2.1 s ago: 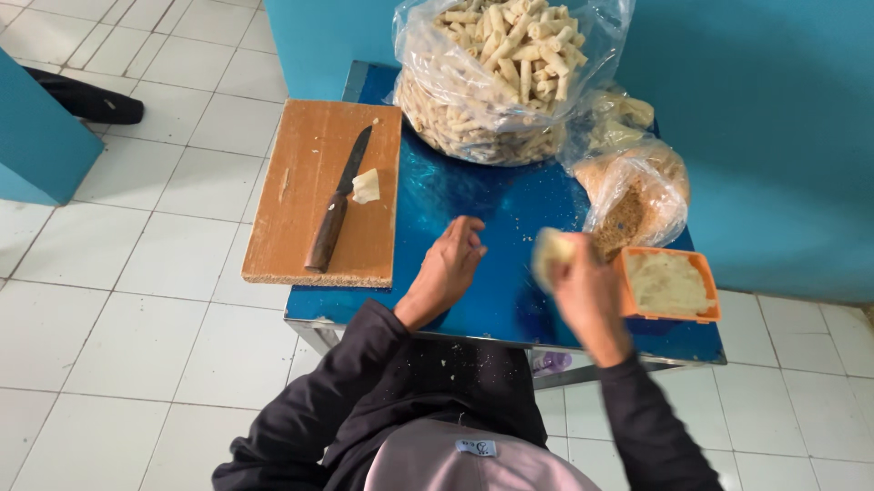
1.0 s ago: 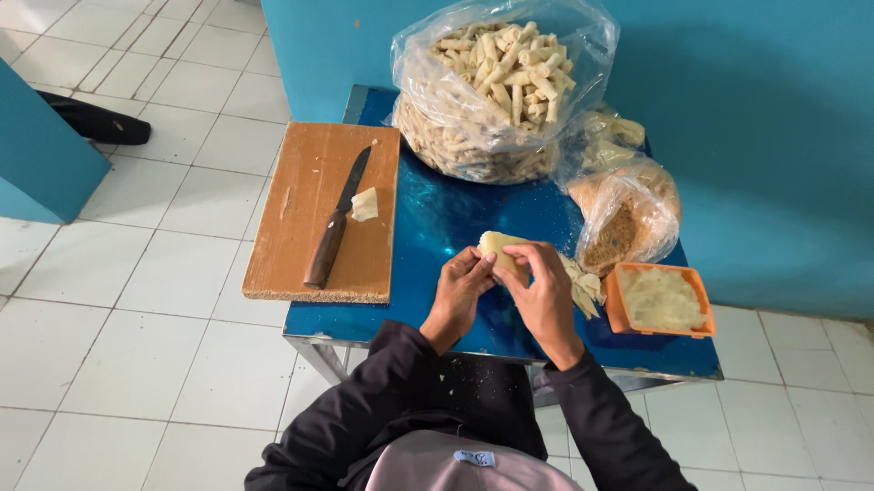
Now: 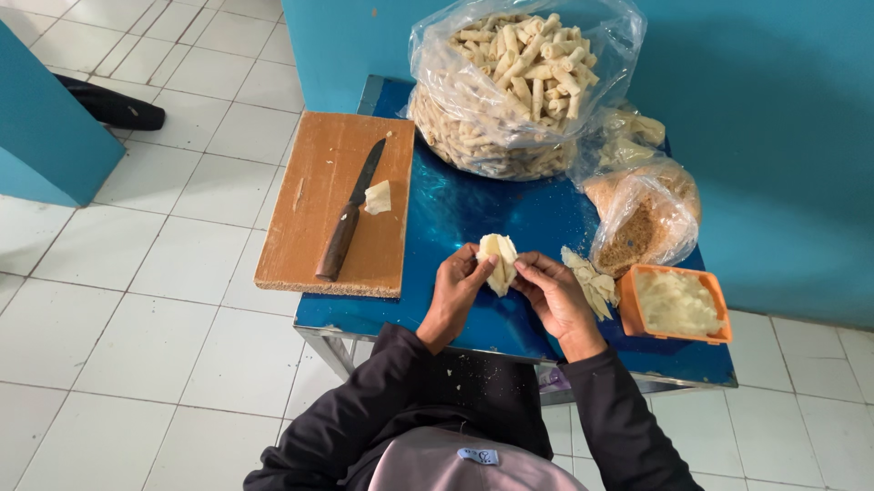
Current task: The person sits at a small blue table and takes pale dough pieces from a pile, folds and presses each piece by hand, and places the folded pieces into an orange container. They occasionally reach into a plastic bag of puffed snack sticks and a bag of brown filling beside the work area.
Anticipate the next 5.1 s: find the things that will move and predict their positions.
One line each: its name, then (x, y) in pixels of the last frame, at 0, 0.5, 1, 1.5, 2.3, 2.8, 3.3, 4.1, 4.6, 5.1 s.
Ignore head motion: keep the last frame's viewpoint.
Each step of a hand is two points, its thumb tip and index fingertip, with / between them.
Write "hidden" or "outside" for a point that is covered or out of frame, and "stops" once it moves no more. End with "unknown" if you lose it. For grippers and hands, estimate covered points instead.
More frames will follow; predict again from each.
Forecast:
stack of pale dough wrappers: (497, 261) (496, 258) (463, 249) (485, 260) (463, 256) (479, 262) (477, 269) (482, 272) (482, 273) (472, 270)
thin pale dough wrapper: hidden hidden (520, 219) (503, 234) stops
left hand: (497, 255)/(495, 259) (491, 256)/(491, 257) (450, 241)/(455, 242) (483, 255)/(482, 258) (447, 252)/(456, 251) (469, 261)/(473, 261) (480, 264)/(476, 261) (483, 268)/(479, 271) (486, 273)/(478, 279) (450, 260)/(457, 269)
right hand: (524, 262)/(518, 263) (521, 264)/(518, 263) (528, 234)/(528, 230) (498, 266)/(500, 261) (509, 264)/(505, 256) (486, 264)/(488, 258) (499, 268)/(492, 264) (493, 272)/(495, 275) (490, 274)/(489, 276) (554, 255)/(545, 252)

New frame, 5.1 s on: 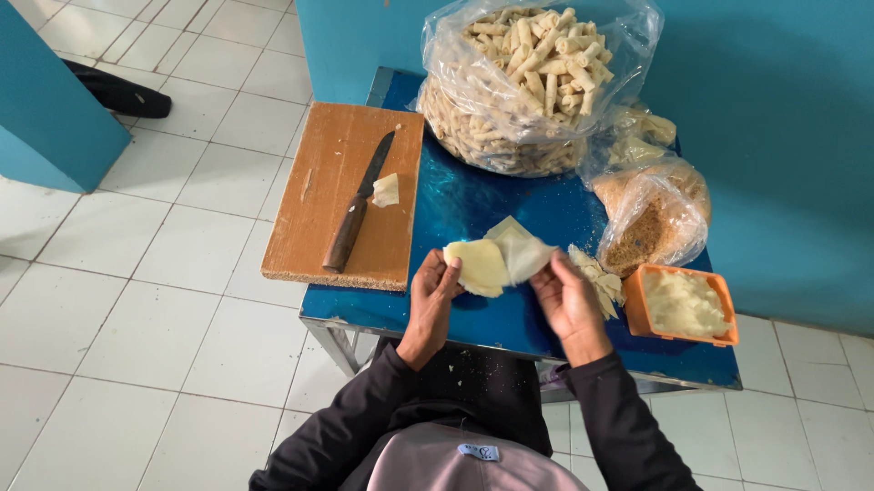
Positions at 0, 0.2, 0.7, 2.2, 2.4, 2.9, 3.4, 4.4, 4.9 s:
stack of pale dough wrappers: (477, 266) (465, 262) (464, 264) (462, 265) (470, 269) (475, 276) (462, 254) (477, 266) (393, 235)
thin pale dough wrapper: (526, 258) (558, 228) (512, 252) hidden hidden hidden hidden hidden hidden
thin pale dough wrapper: hidden hidden hidden hidden hidden hidden hidden (520, 259) (508, 275)
left hand: (455, 256)/(462, 264) (446, 254)/(451, 263) (449, 254)/(452, 264) (449, 254)/(448, 268) (456, 254)/(458, 266) (475, 267)/(467, 261) (455, 262)/(454, 241) (459, 256)/(457, 266) (377, 234)/(369, 201)
right hand: (559, 253)/(550, 250) (558, 236)/(560, 233) (503, 274)/(503, 263) (512, 281)/(510, 275) (507, 279)/(507, 263) (534, 255)/(524, 253) (512, 293)/(508, 280) (541, 251)/(534, 251) (511, 301)/(507, 289)

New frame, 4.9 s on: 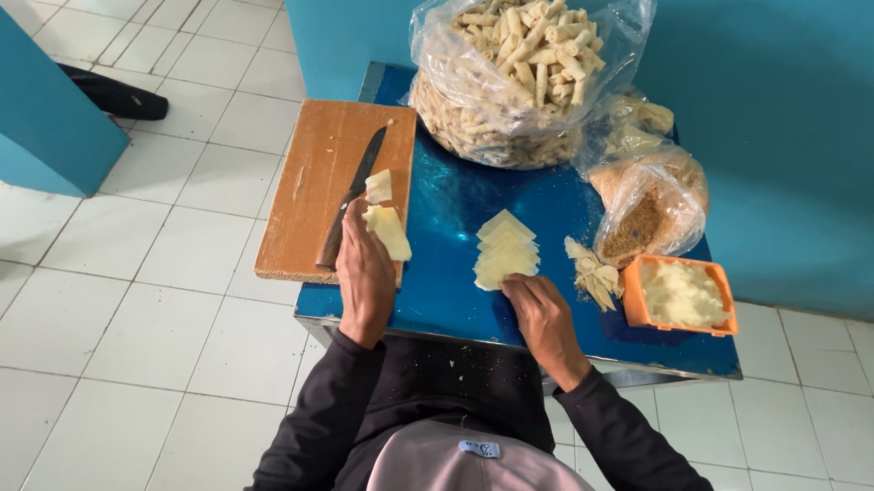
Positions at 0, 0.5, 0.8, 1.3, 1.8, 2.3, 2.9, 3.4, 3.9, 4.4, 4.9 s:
left hand: (373, 231)/(363, 198) (369, 254)/(358, 206) (386, 255)/(384, 212) (471, 285)/(474, 254) (506, 308)/(490, 260) (509, 298)/(497, 264) (513, 295)/(497, 272) (513, 297)/(499, 273) (513, 296)/(499, 271) stops
right hand: (510, 295)/(505, 283) (633, 337)/(658, 305) (638, 334)/(650, 320) (621, 326)/(646, 302) (548, 285)/(518, 252) (558, 281)/(505, 253) (558, 247)/(520, 216) (554, 249)/(509, 221) (551, 244)/(517, 205) (540, 259)/(508, 214) (623, 247)/(591, 207)

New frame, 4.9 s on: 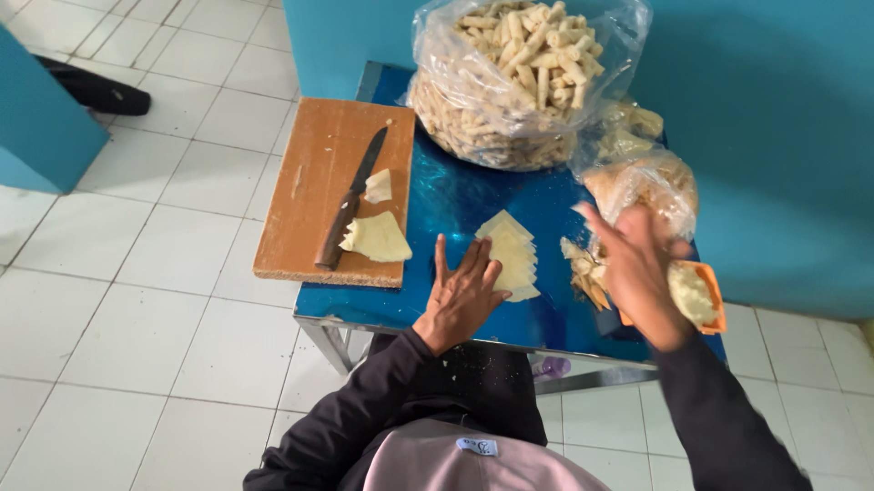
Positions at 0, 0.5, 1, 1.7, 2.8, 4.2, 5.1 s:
left hand: (507, 292)/(492, 265) (496, 291)/(480, 265) (493, 285)/(478, 262) (478, 292)/(467, 276) (486, 292)/(492, 272) (498, 306)/(492, 285) (491, 276)/(490, 277)
right hand: (614, 248)/(584, 209) (656, 369)/(648, 316) (633, 238)/(615, 228) (620, 242)/(618, 249) (546, 320)/(520, 286) (516, 277)/(518, 274) (503, 285)/(507, 278)

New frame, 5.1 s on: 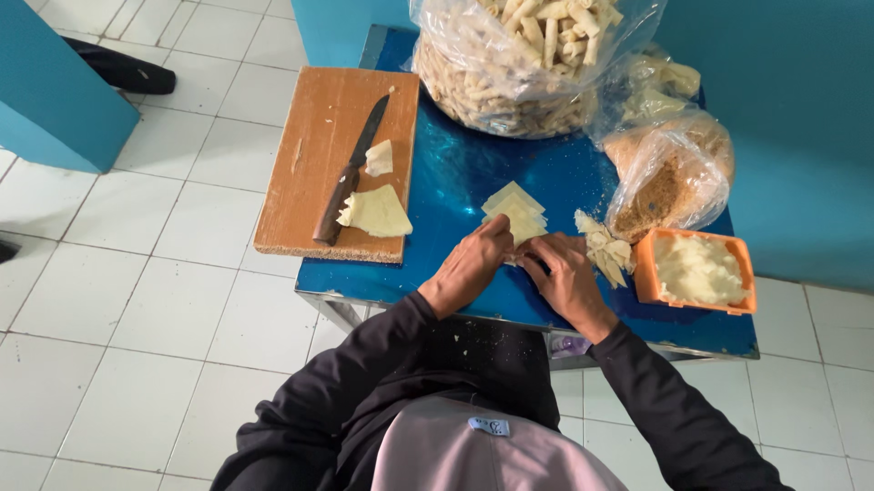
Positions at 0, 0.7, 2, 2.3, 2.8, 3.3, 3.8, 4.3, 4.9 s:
thin pale dough wrapper: (515, 251) (515, 251) (661, 26) hidden hidden hidden hidden hidden hidden
left hand: (504, 251)/(504, 252) (506, 246)/(505, 243) (508, 249)/(500, 215) (501, 252)/(488, 235) (487, 246)/(487, 241) (487, 242)/(488, 230) (484, 245)/(487, 237) (483, 238)/(484, 232) (494, 237)/(494, 234)
right hand: (517, 260)/(521, 253) (519, 255)/(522, 247) (645, 40)/outside (714, 38)/(704, 56) (659, 206)/(658, 204) (620, 185)/(629, 210) (527, 252)/(509, 239) (569, 263)/(544, 253) (534, 246)/(538, 239)

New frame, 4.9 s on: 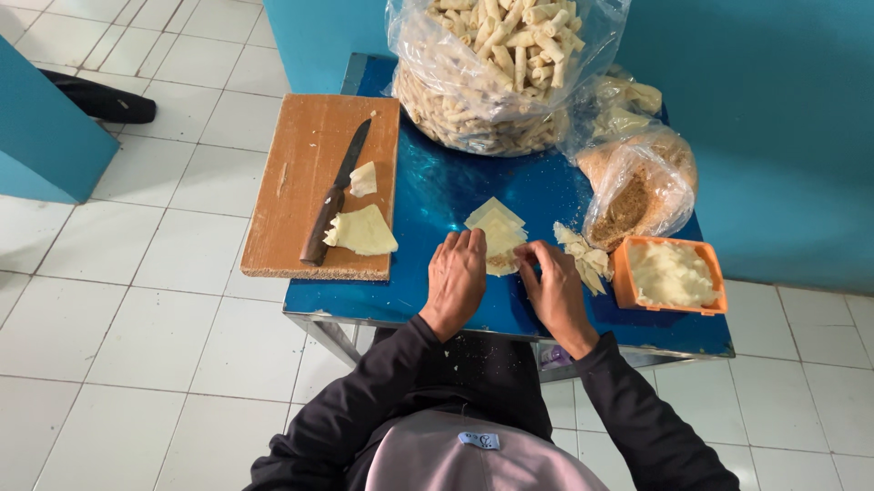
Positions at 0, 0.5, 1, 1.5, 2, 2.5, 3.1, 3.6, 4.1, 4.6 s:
thin pale dough wrapper: (501, 254) (501, 256) (500, 256) (496, 258) (497, 257) (496, 255) (503, 235) (501, 219) hidden hidden
left hand: (478, 252)/(478, 249) (485, 252)/(486, 242) (489, 270)/(494, 257) (487, 251)/(488, 250) (494, 255)/(490, 251) (492, 251)/(492, 249) (486, 264)/(488, 248) (482, 278)/(493, 264) (479, 267)/(486, 249) (470, 259)/(469, 254)
right hand: (518, 259)/(521, 252) (512, 268)/(510, 266) (509, 250)/(514, 245) (502, 262)/(499, 257) (503, 261)/(506, 258) (499, 260)/(509, 256) (519, 256)/(498, 228) (514, 226)/(514, 185) (616, 36)/(624, 33) (633, 211)/(638, 213)

